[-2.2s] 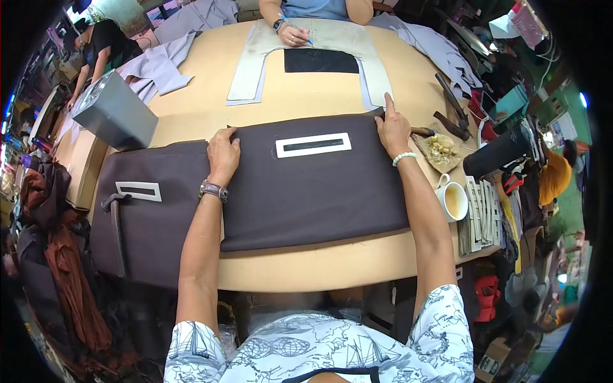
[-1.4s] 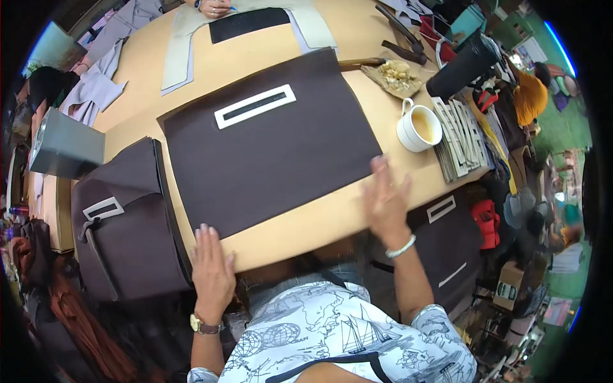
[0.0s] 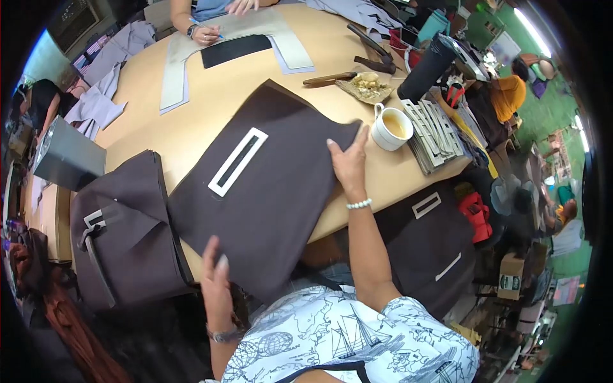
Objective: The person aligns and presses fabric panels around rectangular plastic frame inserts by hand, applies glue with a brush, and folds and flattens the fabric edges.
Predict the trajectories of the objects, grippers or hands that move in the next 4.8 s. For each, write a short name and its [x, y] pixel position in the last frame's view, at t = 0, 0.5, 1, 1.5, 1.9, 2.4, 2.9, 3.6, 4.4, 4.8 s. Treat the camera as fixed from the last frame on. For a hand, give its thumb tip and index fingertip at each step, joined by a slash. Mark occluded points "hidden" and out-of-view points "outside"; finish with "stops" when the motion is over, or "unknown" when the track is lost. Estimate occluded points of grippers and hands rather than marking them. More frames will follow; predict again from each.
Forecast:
dark brown fabric panel with white rectangular frame: [263, 187] [420, 202] [449, 253] [443, 252] [431, 265] stops
dark brown fabric panel with white rectangular frame: [123, 239] [123, 239] [123, 239] [123, 239] [123, 239] [123, 239] [119, 249] [128, 248] [286, 225] [302, 214]
left hand: [225, 261]/[216, 239] [288, 247]/[285, 221] [401, 259]/[406, 241] [395, 256]/[397, 241] [375, 245]/[373, 237] [164, 223]/[149, 219] [148, 225]/[143, 223] [96, 259]/[80, 254] [196, 229]/[175, 210] [261, 232]/[244, 206]
right hand: [338, 142]/[372, 125] [454, 181]/[479, 172] [477, 250]/[491, 251] [466, 258]/[482, 262] [432, 197]/[458, 187] [233, 186]/[225, 157] [150, 171]/[155, 148] [140, 202]/[145, 168] [358, 165]/[375, 132] [389, 140]/[406, 122]

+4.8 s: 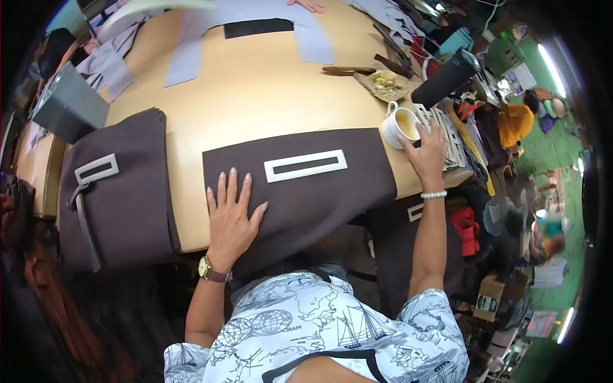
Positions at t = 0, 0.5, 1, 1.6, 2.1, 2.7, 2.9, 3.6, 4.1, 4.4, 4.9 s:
dark brown fabric panel with white rectangular frame: [302, 196] [300, 192] [300, 192] [300, 192] [300, 192] [300, 192] [300, 192] [301, 194] [279, 199] [289, 198] [304, 195]
left hand: [261, 206]/[247, 177] [261, 207]/[247, 177] [260, 208]/[246, 178] [261, 207]/[247, 177] [262, 208]/[246, 178] [239, 210]/[227, 177] [238, 210]/[228, 177] [218, 222]/[211, 220] [219, 221]/[213, 221] [215, 219]/[212, 219] [226, 227]/[224, 208]
right hand: [400, 138]/[418, 124] [415, 129]/[419, 124] [374, 171]/[357, 155] [344, 180]/[344, 158] [346, 177]/[337, 149] [287, 189]/[278, 159] [278, 194]/[266, 164] [384, 183]/[405, 164] [286, 189]/[273, 174] [311, 191]/[294, 183] [385, 191]/[401, 165]

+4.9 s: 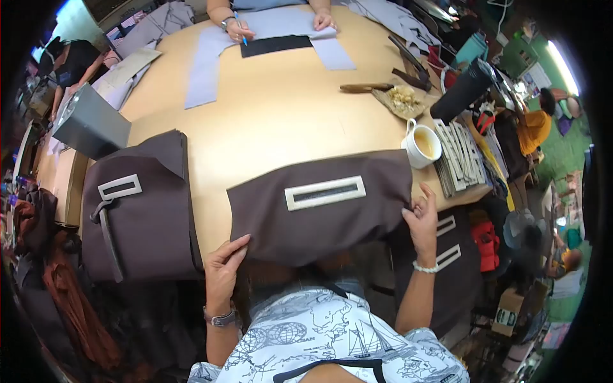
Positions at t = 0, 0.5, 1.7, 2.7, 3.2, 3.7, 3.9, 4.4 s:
dark brown fabric panel with white rectangular frame: [324, 216] [298, 180] [301, 189] [282, 165] [277, 163] [284, 167] [284, 167] [290, 169]
left hand: [246, 250]/[244, 231] [194, 148]/[196, 127] [233, 268]/[226, 237] [200, 138]/[200, 131] [201, 138]/[196, 127] [285, 249]/[273, 218] [269, 259]/[252, 230] [227, 251]/[225, 237]
right hand: [403, 213]/[419, 186] [386, 108]/[393, 94] [404, 202]/[418, 179] [332, 90]/[343, 67] [328, 87]/[342, 62] [275, 251]/[283, 212] [315, 234]/[329, 203] [382, 181]/[409, 163]

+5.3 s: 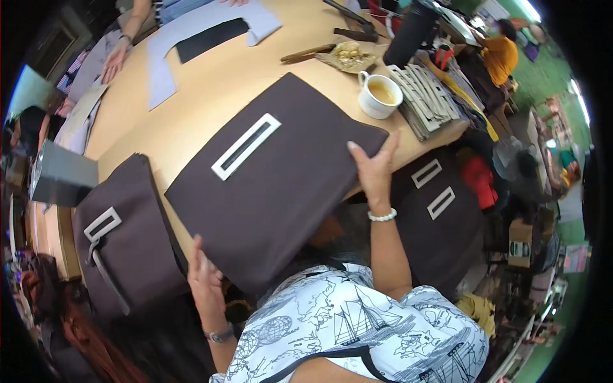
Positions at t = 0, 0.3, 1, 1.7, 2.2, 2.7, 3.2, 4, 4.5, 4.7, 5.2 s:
dark brown fabric panel with white rectangular frame: [273, 177] [305, 178] [460, 244] [452, 250] [458, 248] [453, 251] [450, 249] [459, 243] stops
dark brown fabric panel with white rectangular frame: [129, 239] [129, 239] [129, 239] [129, 239] [129, 239] [129, 239] [129, 239] [129, 239] [124, 252] [122, 258] [127, 253]
left hand: [205, 260]/[201, 239] [215, 231]/[205, 202] [423, 251]/[425, 242] [423, 262]/[420, 241] [423, 254]/[425, 241] [412, 258]/[416, 244] [411, 258]/[415, 242] [149, 231]/[134, 226] [159, 229]/[145, 226] [150, 233]/[145, 230] [151, 238]/[146, 233]
right hand: [352, 145]/[397, 133] [381, 146]/[428, 130] [495, 241]/[505, 242] [493, 229]/[495, 236] [480, 261]/[488, 266] [461, 276]/[468, 283] [448, 287]/[460, 294] [227, 190]/[215, 158] [152, 192]/[143, 164] [143, 201]/[132, 168] [125, 214]/[127, 170]

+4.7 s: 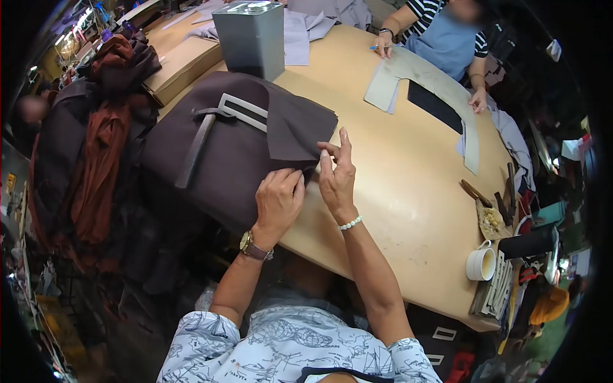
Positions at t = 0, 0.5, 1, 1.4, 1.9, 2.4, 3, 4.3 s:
dark brown fabric panel with white rectangular frame: [230, 151] [237, 153] [244, 155] [317, 183] [394, 248] [392, 254] [386, 261] [386, 261]
left hand: [302, 180]/[299, 172] [297, 183]/[295, 175] [206, 140]/[200, 123] [200, 130]/[195, 117] [358, 213]/[355, 185] [346, 224]/[353, 201] [369, 248]/[376, 218] [370, 252]/[373, 217]
right hand: [325, 158]/[345, 129] [300, 144]/[334, 121] [315, 143]/[340, 122] [411, 208]/[435, 196] [460, 269]/[481, 262] [463, 272]/[483, 267] [470, 271]/[493, 266] [426, 280]/[429, 256]

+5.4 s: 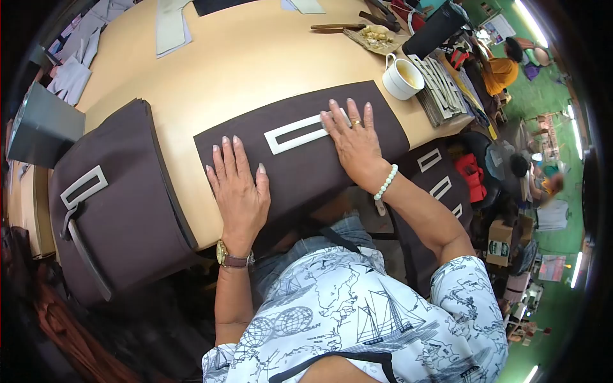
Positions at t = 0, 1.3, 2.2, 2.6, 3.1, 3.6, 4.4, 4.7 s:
dark brown fabric panel with white rectangular frame: [305, 158] [306, 158] outside [281, 83] [285, 126] [267, 99] stops
left hand: [259, 169]/[236, 140] [217, 181]/[214, 189] unknown

